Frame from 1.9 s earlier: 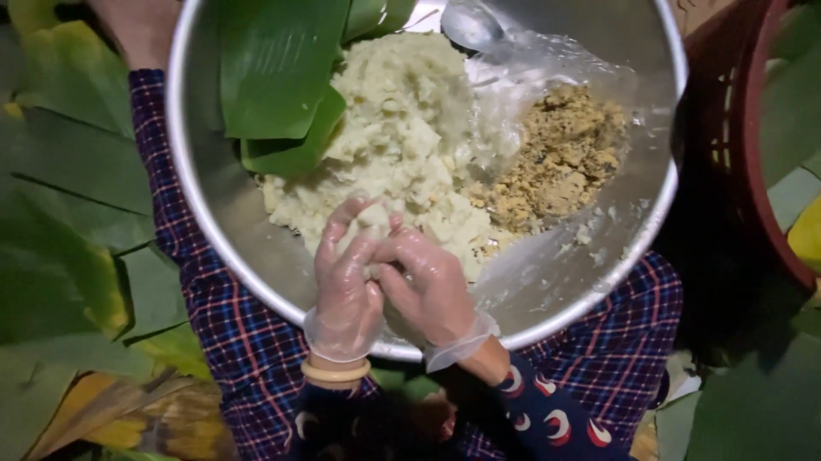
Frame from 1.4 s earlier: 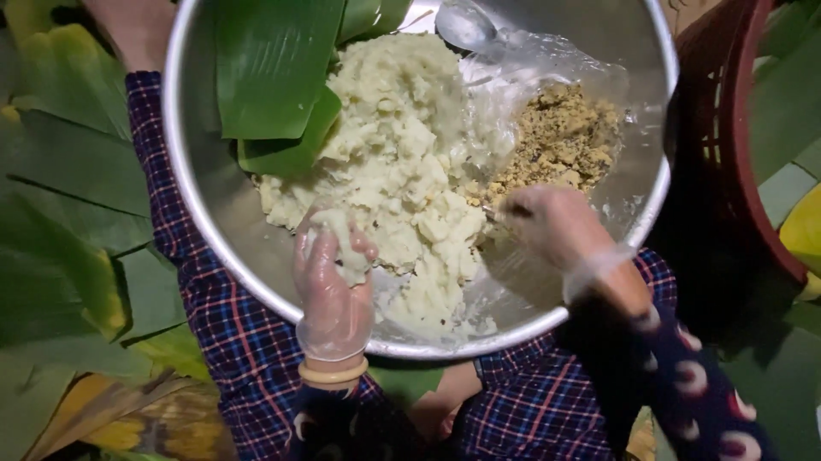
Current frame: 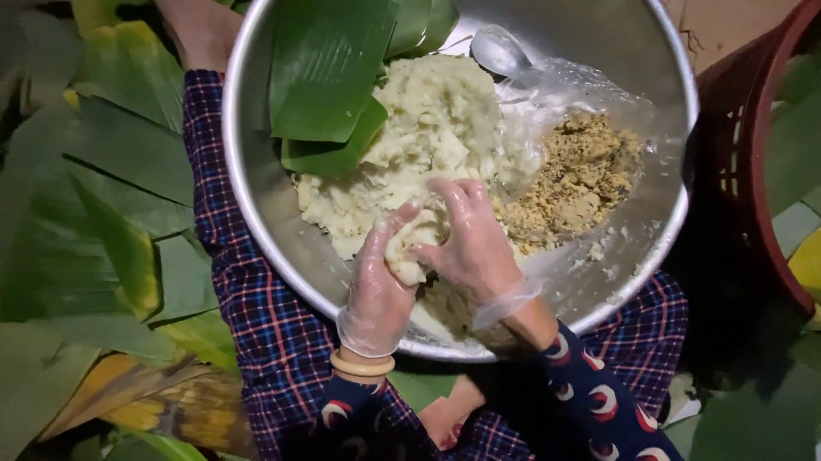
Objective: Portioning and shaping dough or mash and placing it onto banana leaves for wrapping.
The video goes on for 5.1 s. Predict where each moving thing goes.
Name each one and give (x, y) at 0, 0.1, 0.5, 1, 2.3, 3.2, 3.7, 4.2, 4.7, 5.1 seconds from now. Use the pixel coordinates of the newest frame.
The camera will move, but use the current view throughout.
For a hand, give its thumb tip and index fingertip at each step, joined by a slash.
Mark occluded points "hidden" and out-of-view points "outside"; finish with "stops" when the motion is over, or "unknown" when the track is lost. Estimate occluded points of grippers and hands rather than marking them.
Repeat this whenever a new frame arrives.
pale dough portion: (416, 243) (410, 248) (396, 254) (417, 268) (508, 256) (508, 254) (498, 256) (463, 261) (399, 244) (395, 243)
wide banana leaf piece: hidden hidden hidden hidden (328, 40) (479, 203) (478, 202) (417, 227) (408, 223) (401, 222)
left hand: (424, 264)/(408, 209) (411, 241)/(407, 201) (388, 244)/(380, 199) (365, 230)/(404, 176) (395, 200)/(393, 167) (421, 215)/(396, 173) (448, 214)/(421, 174) (396, 262)/(403, 234) (379, 240)/(391, 214) (371, 234)/(382, 217)
right hand: (413, 254)/(419, 195) (409, 253)/(406, 220) (397, 278)/(390, 207) (402, 280)/(400, 224) (510, 230)/(505, 211) (507, 237)/(498, 213) (496, 242)/(485, 218) (454, 250)/(442, 214) (413, 275)/(390, 233) (411, 286)/(389, 247)

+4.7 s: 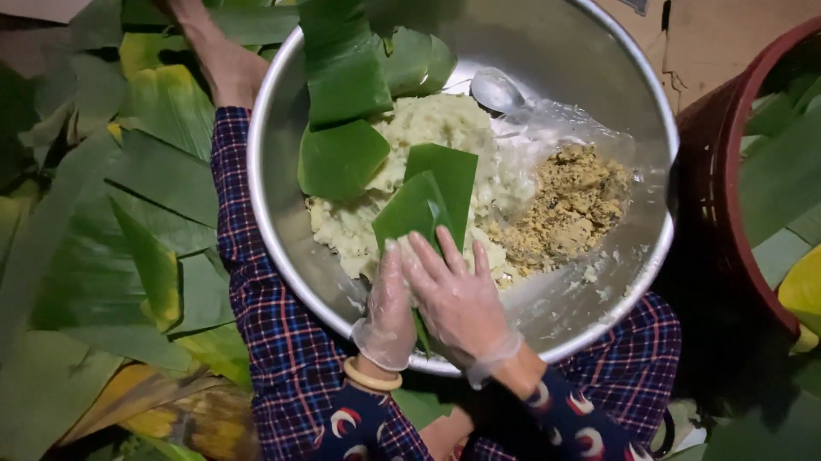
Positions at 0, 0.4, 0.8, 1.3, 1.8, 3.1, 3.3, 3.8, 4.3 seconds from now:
long rectangular banana leaf piece: (445, 190) (445, 190) (445, 190) (445, 190) (445, 190) (486, 166) (508, 81) (555, 107) (555, 107)
wide banana leaf piece: (413, 243) (406, 242) (408, 256) (419, 272) (374, 252) hidden hidden hidden hidden
triangular banana leaf piece: (341, 159) (341, 159) (341, 159) (341, 159) (341, 159) (341, 159) (341, 159) (403, 182) (407, 194)
left hand: (387, 261)/(398, 240) (380, 255)/(390, 242) (405, 254)/(375, 260) (400, 253)/(419, 232) (369, 242)/(397, 276) unknown
right hand: (417, 295)/(397, 256) (415, 306)/(396, 268) (420, 298)/(435, 258) (415, 305)/(410, 291) (399, 296)/(404, 272) (507, 141)/(514, 160) (507, 117)/(516, 104) (410, 326)/(418, 304) (463, 344)/(454, 331)

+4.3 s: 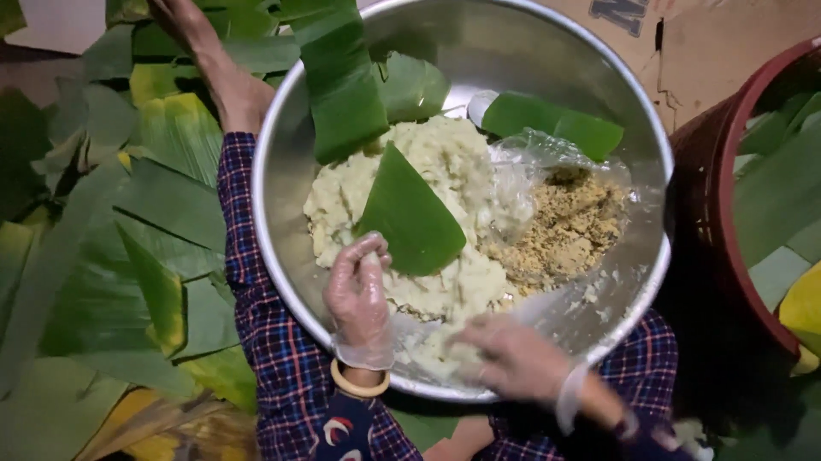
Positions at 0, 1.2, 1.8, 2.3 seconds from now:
pale dough portion: (449, 352) (395, 288) (433, 298) (415, 276)
left hand: (378, 259)/(376, 241) (391, 267)/(392, 251) (401, 270)/(411, 238) (393, 250)/(425, 238)
right hand: (457, 360)/(448, 346) (445, 367)/(443, 369) (433, 340)/(424, 311) (406, 298)/(402, 272)

